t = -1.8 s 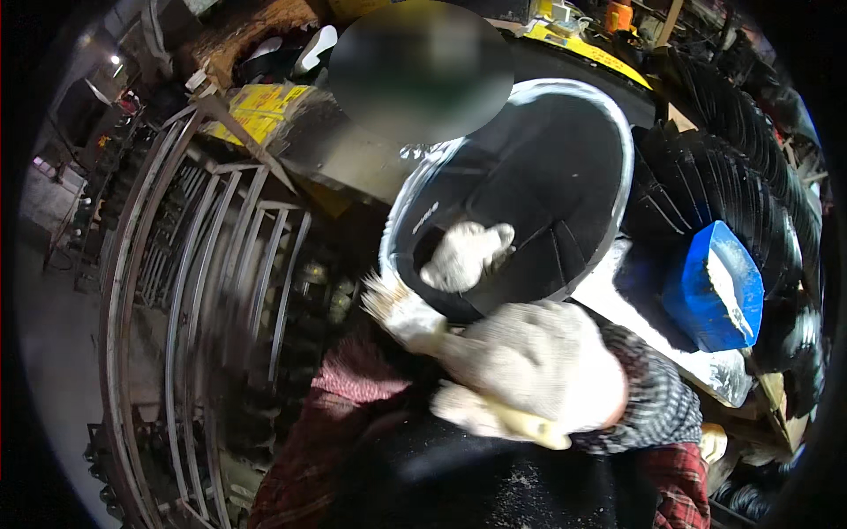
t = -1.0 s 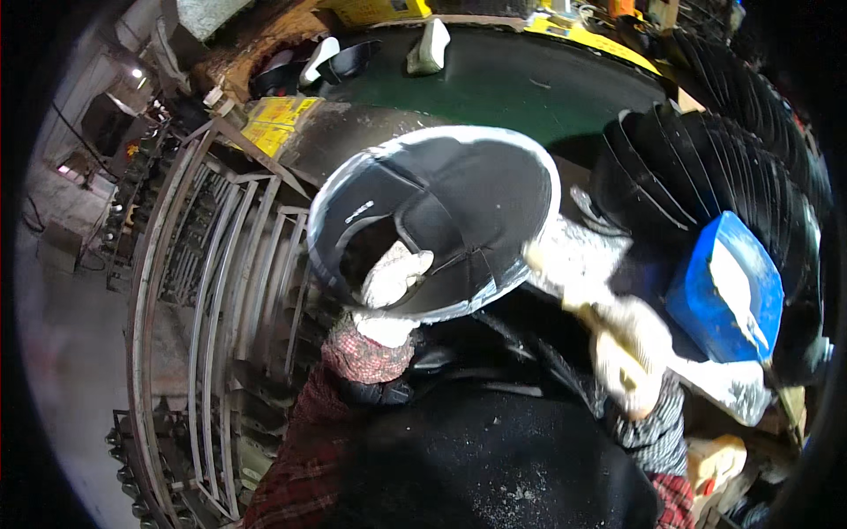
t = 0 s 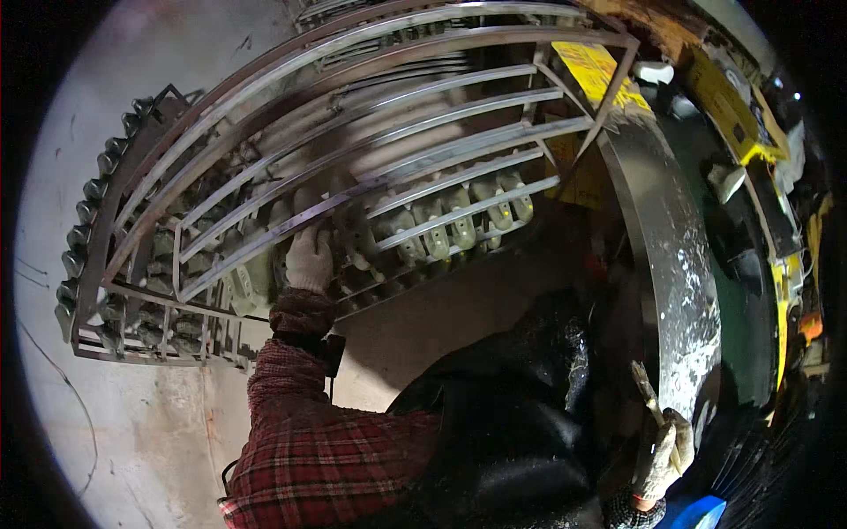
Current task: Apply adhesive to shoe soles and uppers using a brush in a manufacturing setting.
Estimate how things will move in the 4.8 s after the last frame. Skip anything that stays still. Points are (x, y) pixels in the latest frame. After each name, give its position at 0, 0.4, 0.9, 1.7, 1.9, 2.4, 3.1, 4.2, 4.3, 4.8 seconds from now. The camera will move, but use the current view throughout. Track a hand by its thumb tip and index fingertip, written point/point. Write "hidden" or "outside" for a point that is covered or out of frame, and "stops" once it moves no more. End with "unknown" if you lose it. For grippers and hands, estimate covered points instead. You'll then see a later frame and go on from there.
wooden-handled glue brush: (655, 410) (648, 437) hidden (689, 429) (705, 400) (665, 442) (645, 425) (662, 528) outside outside
shoe last with white insole: (310, 218) (383, 221) (624, 333) (607, 335) (596, 342) (607, 351) (613, 352) (745, 267) stops
black shoe upper: hidden hidden hidden hidden hidden hidden hidden (712, 437) (712, 437) (700, 338)
left hand: (331, 235)/(321, 221) (377, 209)/(364, 203) (622, 371)/(639, 376) (585, 314)/(592, 372) (572, 316)/(588, 372) (591, 322)/(609, 360) (596, 320)/(614, 362) (723, 388)/(712, 397) (724, 399)/(713, 404) (707, 284)/(702, 302)
right hand: (670, 424)/(666, 416) (656, 448)/(654, 443) unknown

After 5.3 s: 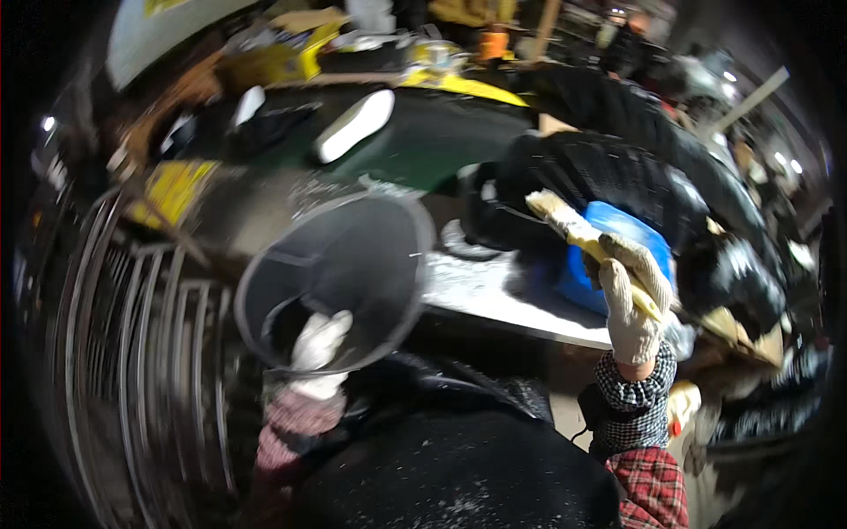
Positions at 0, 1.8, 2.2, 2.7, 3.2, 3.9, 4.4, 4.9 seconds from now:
wooden-handled glue brush: (592, 243) (493, 314) (504, 291) (371, 322) (380, 332) (663, 256) (399, 264) (400, 217)
black shoe upper: (336, 282) (347, 214) (282, 127) stops
shoe last with white insole: hidden hidden hidden (198, 514) (231, 444) (348, 308) (367, 317) (387, 328)
left hand: (336, 318)/(344, 318) (336, 240)/(339, 220) (308, 193)/(313, 181) (208, 507)/(194, 513) (212, 466)/(223, 444) (314, 333)/(360, 319) (310, 338)/(358, 325) (315, 342)/(362, 337)
right hand: (603, 266)/(602, 244) (507, 326)/(505, 308) (525, 309)/(525, 294) (397, 324)/(390, 315) (402, 335)/(392, 312) (673, 247)/(670, 256) (412, 268)/(412, 253) (410, 222)/(410, 225)

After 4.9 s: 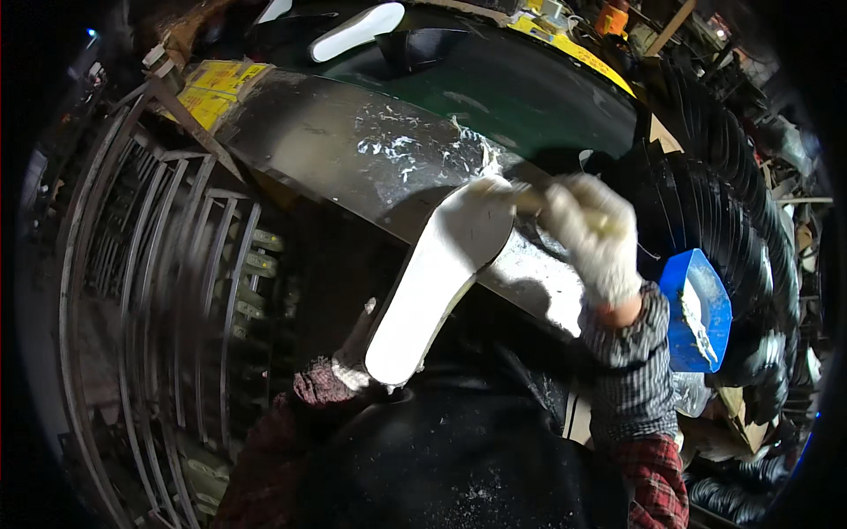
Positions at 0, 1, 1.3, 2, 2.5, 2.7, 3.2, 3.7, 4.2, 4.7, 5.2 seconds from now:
wooden-handled glue brush: (532, 201) (565, 202) (495, 296) (668, 370) (732, 358) (708, 376) (596, 250) (414, 363) (618, 327) (590, 338) (574, 317)
shoe last with white insole: (437, 280) (427, 281) (409, 261) (448, 43) stops
black shoe upper: (602, 216) (602, 216) (602, 216) (602, 216) (404, 269) (374, 262) (408, 244) (497, 214) (471, 231) (466, 173) (430, 45)
left hand: (365, 291)/(422, 301) (350, 292)/(405, 299) (332, 270)/(386, 272) (569, 184)/(577, 214) (325, 275)/(395, 280) (363, 286)/(395, 276) (406, 277)/(414, 250) (455, 245)/(459, 253) (466, 273)/(464, 292) (476, 225)/(484, 200) (306, 214)/(309, 191)
right hand: (544, 214)/(538, 214) (576, 230)/(574, 212) (515, 331)/(508, 306) (664, 399)/(677, 387) (733, 356)/(732, 361) (723, 382)/(717, 384) (609, 255)/(599, 244) (414, 405)/(428, 365) (644, 343)/(641, 328) (598, 351)/(601, 340) (590, 342)/(593, 323)

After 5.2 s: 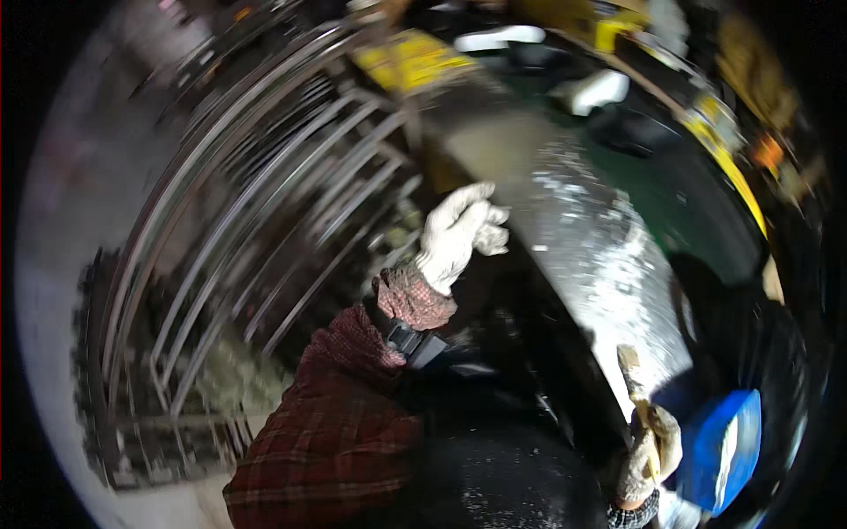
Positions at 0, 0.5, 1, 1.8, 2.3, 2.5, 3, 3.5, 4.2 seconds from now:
wooden-handled glue brush: (639, 401) (552, 360) (617, 384) (732, 504) (661, 303) (617, 342) (620, 342) (556, 388) (655, 384)
shoe last with white insole: hidden (218, 352) (353, 294) (494, 277) (524, 309) (531, 316) (545, 302) (543, 315) (556, 200)
left hand: (471, 210)/(479, 193) (229, 347)/(224, 343) (322, 317)/(360, 305) (471, 301)/(502, 357) (484, 298)/(525, 326) (491, 298)/(532, 324) (502, 294)/(535, 325) (493, 296)/(532, 320) (525, 185)/(543, 209)
right hand: (642, 427)/(650, 414) (564, 382)/(574, 365) (619, 411)/(634, 390) (739, 502)/(737, 503) (660, 314)/(656, 305) (646, 345)/(644, 338) (617, 358)/(608, 354) (581, 408)/(580, 391) (634, 414)/(657, 394)

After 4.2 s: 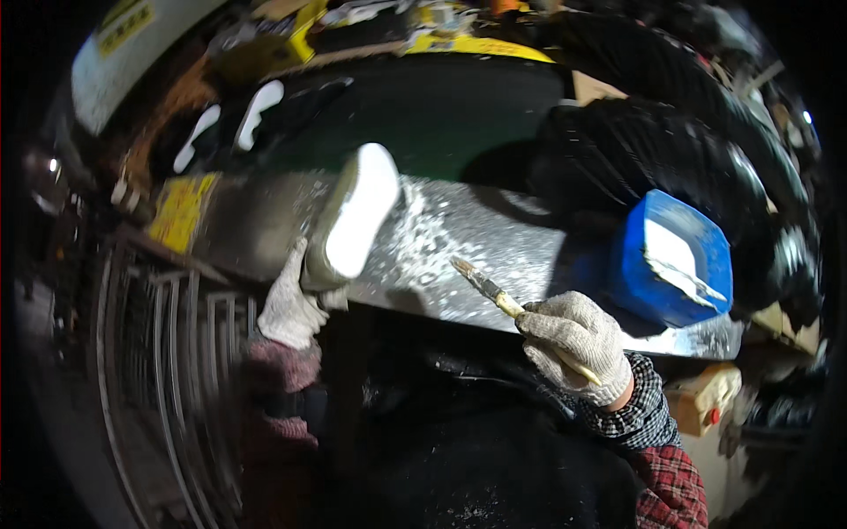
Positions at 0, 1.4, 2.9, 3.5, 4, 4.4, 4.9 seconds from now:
wooden-handled glue brush: (516, 312) (731, 303) (582, 315) (523, 349) (519, 319) (406, 365) (402, 385)
shoe last with white insole: (353, 216) (283, 119) stops
black shoe upper: hidden (391, 240) (402, 247) (364, 231) (310, 118) stops
left hand: (289, 254)/(322, 253) (362, 244)/(361, 207) (380, 271)/(386, 288) (375, 275)/(380, 250) (275, 270)/(278, 255) outside outside
right hand: (525, 349)/(520, 324) (734, 302)/(737, 299) (593, 319)/(587, 301) (554, 333)/(542, 336) (537, 337)/(541, 315) (423, 371)/(420, 356) (407, 395)/(408, 375)

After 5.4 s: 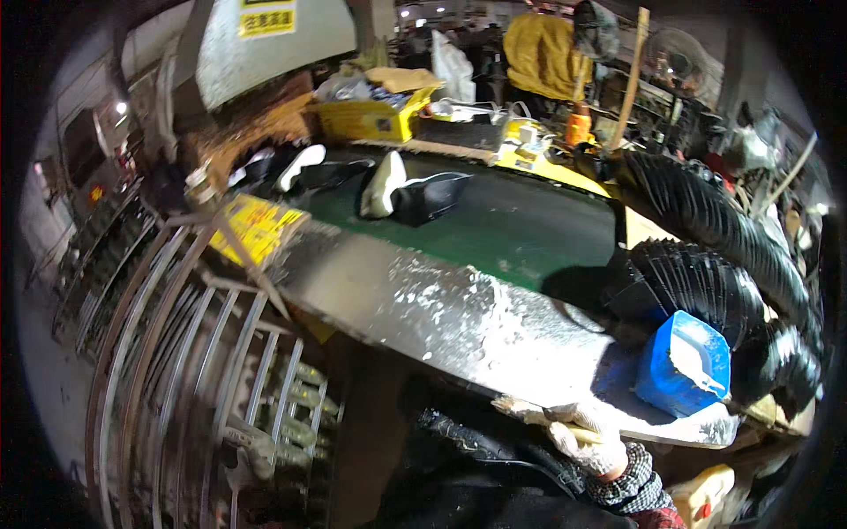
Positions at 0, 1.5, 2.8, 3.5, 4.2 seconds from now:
wooden-handled glue brush: (549, 419) (723, 382) (535, 460) (525, 396) (668, 417)
bare pale green shoe last: (249, 447) (278, 362) stops
shoe last with white insole: hidden (432, 384) (477, 379) (451, 406) (425, 190)
left hand: (236, 449)/(228, 453) (420, 408)/(467, 437) (441, 406)/(476, 405) (401, 407)/(453, 417) (579, 266)/(585, 291)
right hand: (549, 429)/(552, 417) (733, 377)/(725, 375) (556, 460)/(540, 448) (536, 418)/(528, 395) (668, 438)/(676, 422)

